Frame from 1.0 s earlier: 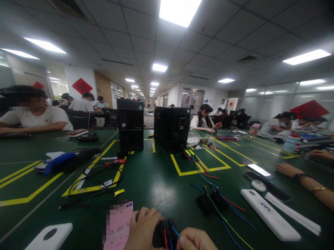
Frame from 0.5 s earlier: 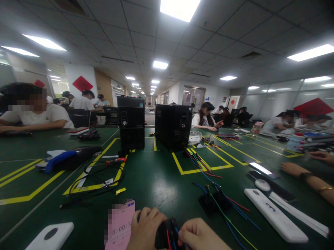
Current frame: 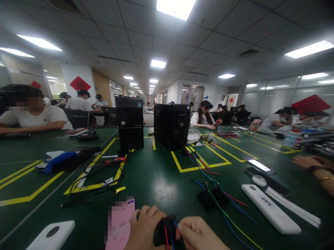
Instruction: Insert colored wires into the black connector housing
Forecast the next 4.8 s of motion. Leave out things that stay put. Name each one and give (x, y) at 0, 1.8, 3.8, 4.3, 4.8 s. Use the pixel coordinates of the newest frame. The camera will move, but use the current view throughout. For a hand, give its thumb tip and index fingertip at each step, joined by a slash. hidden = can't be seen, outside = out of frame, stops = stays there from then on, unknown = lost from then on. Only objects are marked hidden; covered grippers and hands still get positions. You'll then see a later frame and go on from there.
blue wire: (177, 228) (196, 195) (196, 215) stops
black connector housing: (165, 232) (170, 229) stops
left hand: (172, 248)/(168, 222) (171, 243)/(170, 218) (170, 230)/(169, 219) (170, 249)/(169, 221) (166, 229)/(169, 220)
right hand: (178, 222)/(178, 236) (206, 189)/(199, 195) unknown

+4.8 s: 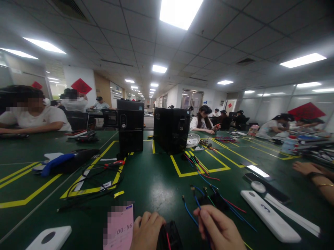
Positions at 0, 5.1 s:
left hand: (164, 237)/(167, 228) (162, 231)/(168, 227)

